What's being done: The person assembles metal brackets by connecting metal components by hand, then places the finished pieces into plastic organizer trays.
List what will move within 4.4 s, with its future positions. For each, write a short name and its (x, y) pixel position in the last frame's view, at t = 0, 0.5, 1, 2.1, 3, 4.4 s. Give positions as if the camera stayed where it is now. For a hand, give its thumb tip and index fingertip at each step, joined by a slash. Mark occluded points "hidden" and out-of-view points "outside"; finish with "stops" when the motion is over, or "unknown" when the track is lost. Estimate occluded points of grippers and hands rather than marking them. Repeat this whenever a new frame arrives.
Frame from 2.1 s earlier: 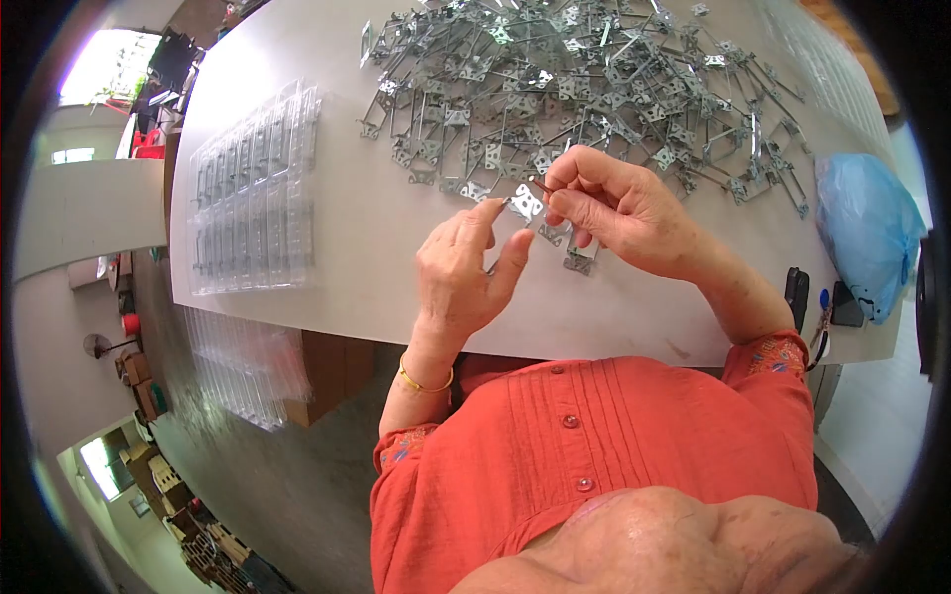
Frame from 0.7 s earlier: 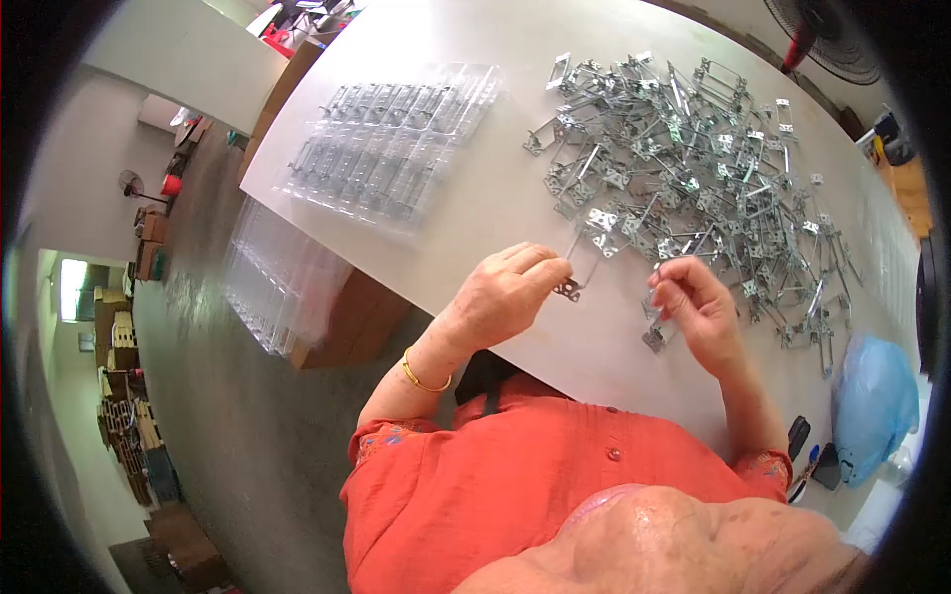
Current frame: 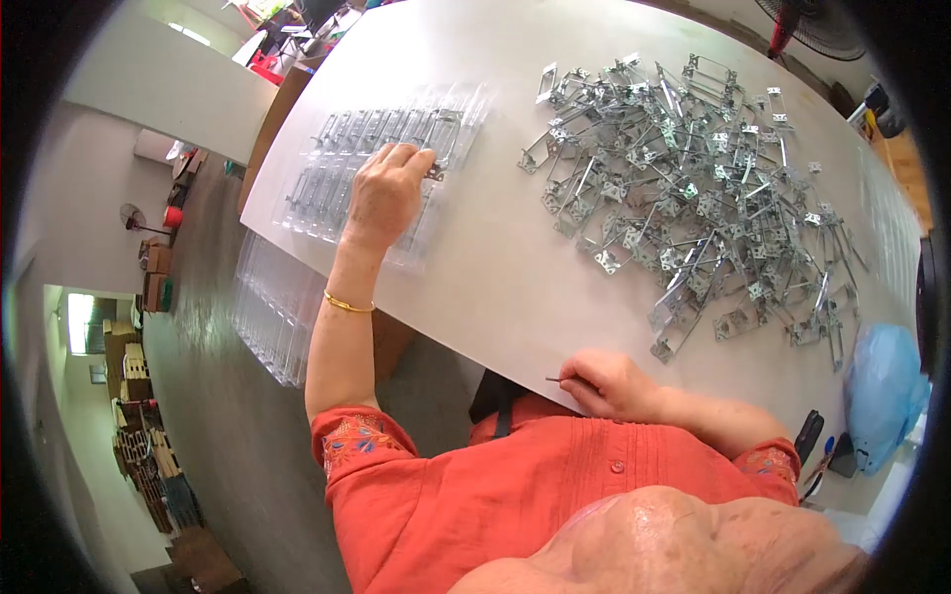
metal wire bracket with end plates: (440, 146) (444, 131) stops
left hand: (417, 167)/(428, 160) (425, 140)/(434, 139) (437, 140)/(441, 140) (575, 255)/(547, 272) (563, 240)/(543, 257) (563, 241)/(544, 255)

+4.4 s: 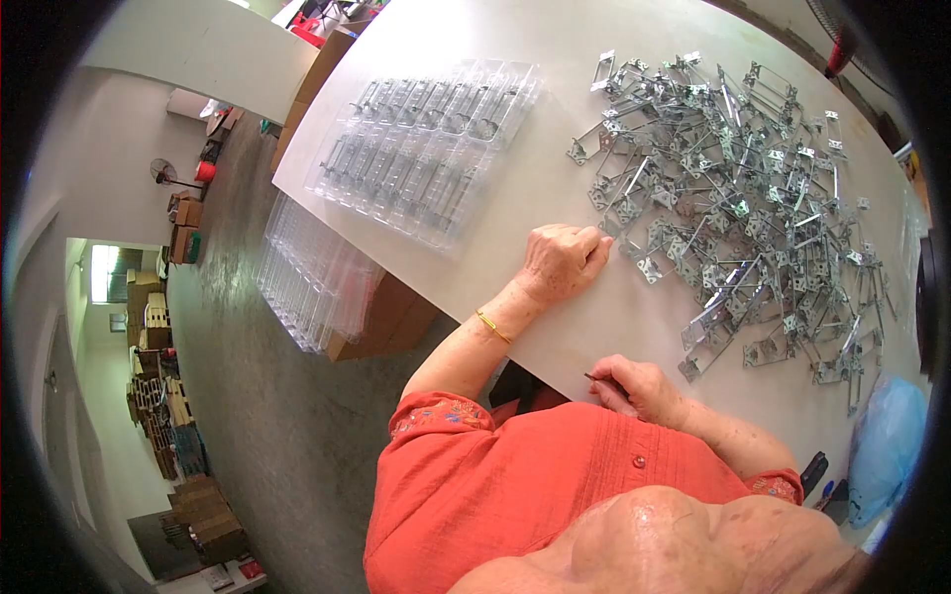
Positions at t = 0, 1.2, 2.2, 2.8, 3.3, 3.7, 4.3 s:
clear plastic organizer tray: (316, 275) (316, 275) (311, 268) (258, 264) (349, 165) (403, 134) (417, 136)
thin dark metal pin tool: (593, 377) (554, 359) (467, 343) (460, 347) (467, 344) stops
left hand: (607, 242)/(585, 254) (321, 273)/(320, 275) (301, 296)/(299, 293) (266, 283)/(263, 284) (353, 193)/(345, 196) (400, 160)/(392, 165) (413, 155)/(404, 160)
right hand: (597, 390)/(598, 377) (558, 369)/(555, 360) (474, 354)/(470, 345) (470, 355)/(467, 347) (472, 356)/(474, 346) (477, 356)/(478, 346) (480, 357)/(480, 350)

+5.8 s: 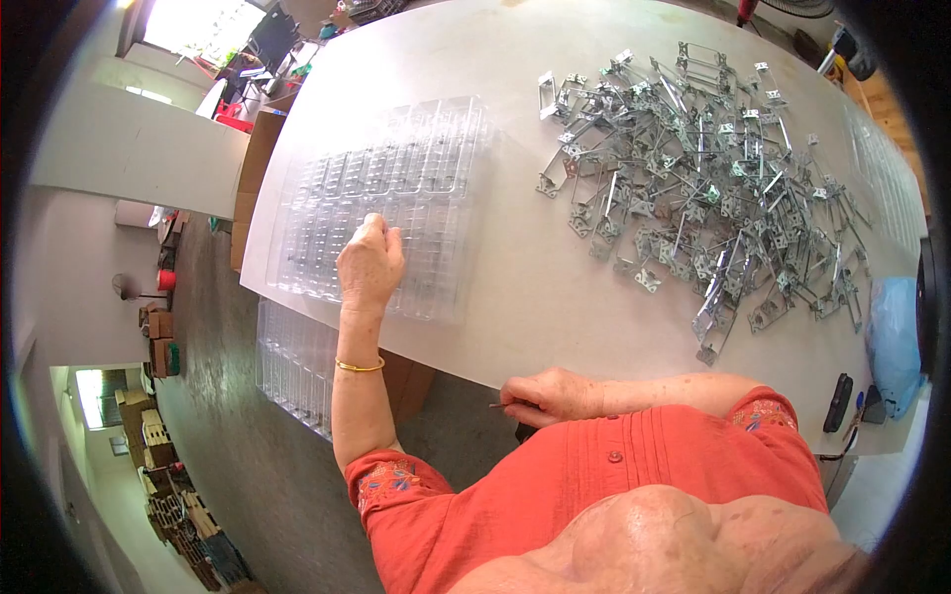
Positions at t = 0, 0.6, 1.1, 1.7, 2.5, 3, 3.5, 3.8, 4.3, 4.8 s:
left hand: (393, 231)/(383, 235) (390, 231)/(379, 236) (390, 229)/(378, 233) (260, 297)/(267, 295) (277, 275)/(296, 266) (280, 276)/(296, 267) (280, 276)/(296, 269) (285, 275)/(300, 277) (285, 278)/(299, 273) (275, 286)/(287, 270)

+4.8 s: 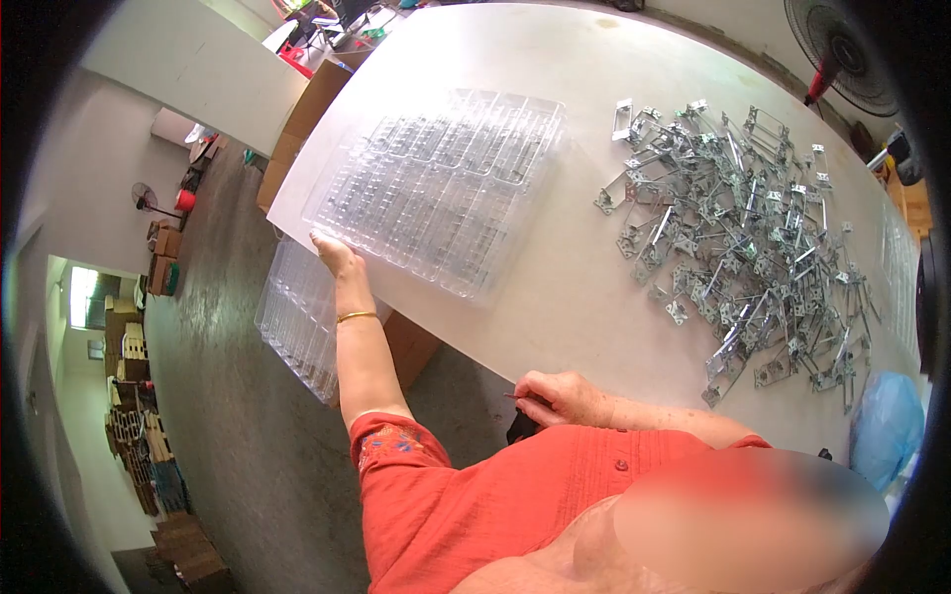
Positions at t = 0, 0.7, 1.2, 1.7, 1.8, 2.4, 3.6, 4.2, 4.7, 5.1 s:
clear plastic organizer tray: (438, 192) (444, 184) (458, 171) (462, 161) stops
metal wire bracket with end plates: hidden hidden hidden hidden hidden (679, 252) (670, 224) (661, 241) (673, 251) (684, 267)
thin dark metal pin tool: (514, 395) (514, 396) (517, 398) (514, 394) (513, 397) (616, 426) (628, 416) (660, 358) (713, 260) (706, 251)
left hand: (309, 226)/(323, 215) (325, 218)/(337, 195) (339, 203)/(356, 182) (340, 222)/(333, 216) (358, 220)/(343, 207) (635, 254)/(637, 231) (652, 225)/(644, 226) (640, 218)/(636, 223) (658, 236)/(658, 236) (673, 262)/(671, 261)
right hand: (523, 407)/(525, 397) (522, 407)/(523, 397) (524, 408)/(522, 398) (520, 408)/(521, 398) (520, 409)/(521, 401) (625, 437)/(623, 429) (636, 429)/(635, 420) (662, 372)/(665, 362) (711, 273)/(717, 264) (704, 269)/(709, 261)

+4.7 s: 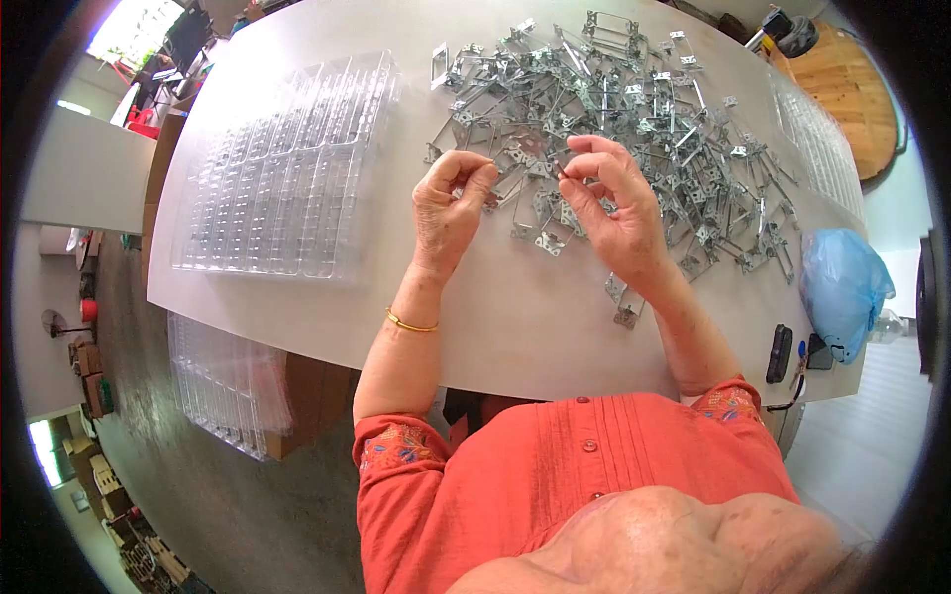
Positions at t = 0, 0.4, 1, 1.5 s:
metal wire bracket with end plates: (514, 180) (532, 192) (543, 177) (542, 169)
thin dark metal pin tool: (563, 172) (554, 166) (593, 146) (576, 156)
left hand: (494, 170)/(494, 170) (520, 192)/(519, 191) (503, 176)/(512, 172) (493, 165)/(513, 178)
right hand: (566, 187)/(569, 175) (557, 186)/(561, 175) (591, 158)/(587, 153) (577, 175)/(576, 164)

